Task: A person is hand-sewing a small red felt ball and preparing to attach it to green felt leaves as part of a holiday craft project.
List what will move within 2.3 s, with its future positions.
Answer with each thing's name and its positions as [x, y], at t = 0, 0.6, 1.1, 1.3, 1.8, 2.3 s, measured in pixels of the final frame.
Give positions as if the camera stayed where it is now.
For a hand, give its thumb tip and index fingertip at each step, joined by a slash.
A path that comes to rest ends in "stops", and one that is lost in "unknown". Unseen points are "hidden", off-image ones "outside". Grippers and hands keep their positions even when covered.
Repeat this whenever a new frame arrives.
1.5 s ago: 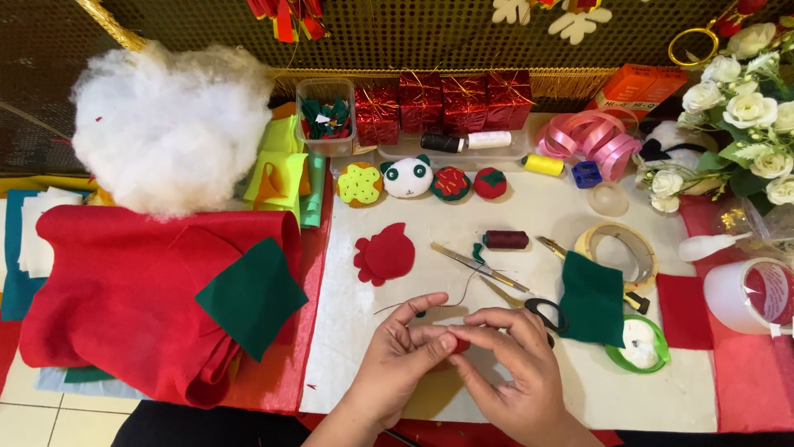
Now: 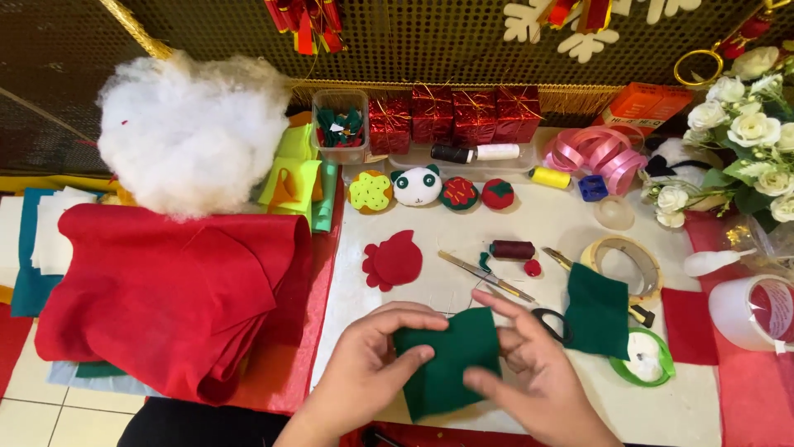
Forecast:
dark green felt square: [449, 361] [406, 282] [265, 199] [265, 199] [265, 199] hidden
small red felt rectangle: [230, 271] [220, 275] [262, 271] [284, 262] [257, 169] [257, 169]
large folded red felt sheet: [167, 298] [167, 298] [167, 298] [167, 298] [126, 298] outside
left hand: [426, 349]/[442, 324] [252, 297]/[233, 294] [281, 309]/[254, 256] [243, 348]/[177, 247] [70, 312]/outside outside
right hand: [467, 370]/[476, 288] [439, 292]/[419, 256] [331, 333]/[330, 275] [303, 255]/[336, 266] [276, 372]/[284, 304] outside

